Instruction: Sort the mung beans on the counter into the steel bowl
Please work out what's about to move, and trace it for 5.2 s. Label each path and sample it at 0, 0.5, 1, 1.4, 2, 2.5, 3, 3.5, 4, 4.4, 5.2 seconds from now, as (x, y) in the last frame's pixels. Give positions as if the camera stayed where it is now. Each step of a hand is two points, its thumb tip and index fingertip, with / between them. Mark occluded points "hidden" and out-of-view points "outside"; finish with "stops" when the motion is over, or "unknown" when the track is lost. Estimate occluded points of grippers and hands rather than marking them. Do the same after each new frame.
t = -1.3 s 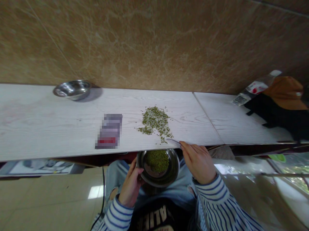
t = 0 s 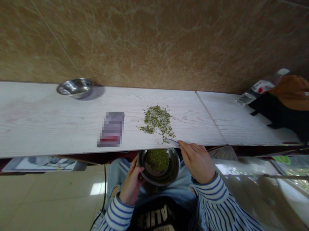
steel bowl with mung beans: (159, 166) (159, 166) (159, 166) (162, 165) (162, 170) (158, 171) (158, 167) (159, 167) (155, 165) (151, 166) (151, 165)
small metal knife: (174, 141) (172, 142) (166, 142) (163, 148) (182, 143) (187, 142) (184, 142) (184, 138) (170, 132) (147, 129) (158, 118)
left hand: (143, 167)/(140, 154) (143, 167)/(141, 154) (144, 167)/(142, 153) (147, 166)/(145, 153) (145, 172)/(144, 158) (141, 175)/(140, 161) (142, 170)/(140, 156) (143, 168)/(141, 155) (138, 167)/(136, 155) (134, 167)/(132, 156) (134, 167)/(132, 157)
right hand: (182, 148)/(178, 142) (181, 148)/(176, 142) (175, 147)/(170, 142) (173, 152)/(166, 147) (191, 148)/(187, 142) (194, 148)/(191, 141) (192, 148)/(190, 141) (191, 143)/(189, 138) (175, 134)/(173, 132) (153, 134)/(150, 130) (161, 120)/(159, 119)

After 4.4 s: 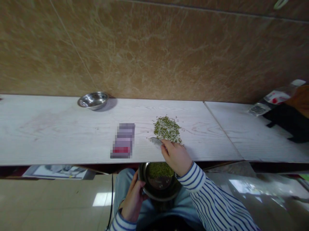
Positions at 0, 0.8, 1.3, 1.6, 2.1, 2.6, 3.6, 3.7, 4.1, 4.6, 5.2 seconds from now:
small metal knife: (157, 141) (168, 130) (167, 139) (168, 136) (167, 147) (176, 151) (178, 157) (178, 157) (177, 157) (175, 153) (175, 156)
right hand: (163, 146)/(161, 142) (171, 132)/(168, 131) (174, 140)/(170, 139) (173, 139)/(170, 138) (175, 149)/(171, 148) (183, 154)/(179, 151) (188, 160)/(183, 157) (188, 160)/(183, 157) (186, 161)/(182, 158) (184, 156)/(180, 153) (184, 160)/(180, 158)

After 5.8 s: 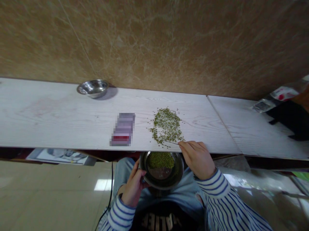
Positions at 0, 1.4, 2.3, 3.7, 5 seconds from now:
steel bowl with mung beans: (162, 168) (160, 168) (157, 167) (159, 167) (146, 167)
small metal knife: (173, 143) (167, 144) (165, 144) (163, 145) (124, 131)
left hand: (145, 171)/(143, 158) (144, 171)/(142, 158) (141, 171)/(139, 157) (143, 170)/(140, 156) (128, 171)/(128, 157)
right hand: (181, 147)/(177, 145) (175, 148)/(171, 145) (172, 147)/(169, 145) (171, 149)/(167, 147) (131, 133)/(129, 132)

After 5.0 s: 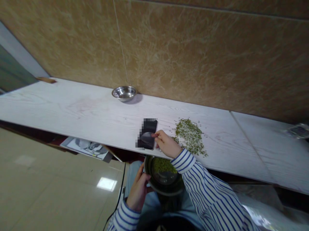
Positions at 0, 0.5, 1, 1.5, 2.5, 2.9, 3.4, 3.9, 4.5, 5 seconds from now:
steel bowl with mung beans: (165, 175) (167, 175) (177, 180) (176, 180) (178, 180) (178, 180) (178, 180) (178, 180) (181, 181) (182, 182)
small metal knife: (149, 136) (182, 133) (187, 147) (181, 148) (193, 142) (187, 154) (196, 144) (194, 145) (198, 150) (199, 154)
left hand: (150, 175)/(148, 161) (151, 176)/(149, 162) (160, 179)/(157, 165) (159, 179)/(156, 164) (161, 178)/(158, 165) (162, 179)/(158, 165) (162, 178)/(160, 165) (162, 179)/(159, 164) (165, 179)/(162, 165) (166, 180)/(162, 166)
right hand: (156, 138)/(153, 137) (184, 136)/(184, 135) (192, 152)/(190, 148) (186, 152)/(184, 147) (200, 146)/(197, 142) (195, 157)/(192, 154) (203, 148)/(200, 144) (200, 150)/(198, 146) (205, 155)/(201, 151) (207, 161)/(202, 156)

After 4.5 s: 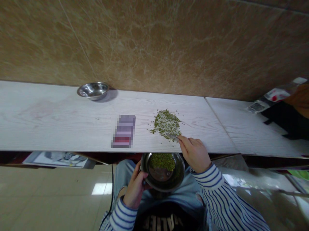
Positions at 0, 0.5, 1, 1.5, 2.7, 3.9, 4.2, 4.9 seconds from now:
small metal knife: (175, 137) (176, 141) (181, 144) (179, 144) (171, 141) (166, 143) (169, 144) (169, 151)
right hand: (181, 142)/(178, 138) (183, 146)/(179, 142) (189, 150)/(185, 145) (186, 150)/(183, 146) (179, 145)/(176, 142) (173, 144)/(169, 142) (178, 146)/(174, 144) (177, 156)/(173, 152)

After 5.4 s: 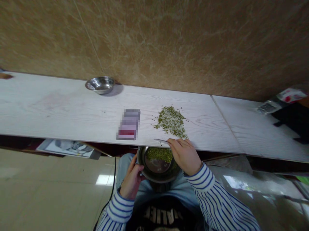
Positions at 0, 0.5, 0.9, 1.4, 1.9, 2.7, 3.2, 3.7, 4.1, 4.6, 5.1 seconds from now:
steel bowl with mung beans: (159, 163) (161, 166) (164, 164) (166, 166) (167, 167) (166, 165) (167, 166) (169, 167) (171, 167) stops
small metal knife: (163, 141) (174, 146) (194, 142) (201, 136) (188, 138) (188, 121) (185, 130) (186, 133) (191, 137) (197, 141) (194, 144)
left hand: (144, 166)/(141, 152) (145, 170)/(142, 155) (150, 170)/(146, 154) (152, 168)/(148, 154) (152, 168)/(148, 154) (152, 166)/(148, 153) (153, 167)/(149, 154) (155, 168)/(151, 154) (156, 169)/(153, 155) stops
right hand: (171, 145)/(167, 142) (184, 151)/(179, 147) (203, 150)/(200, 145) (208, 141)/(206, 137) (195, 140)/(191, 138) (193, 126)/(190, 124) (192, 133)/(189, 130) (194, 137)/(190, 134) (200, 141)/(196, 138) (204, 146)/(201, 142) (201, 150)/(198, 146)

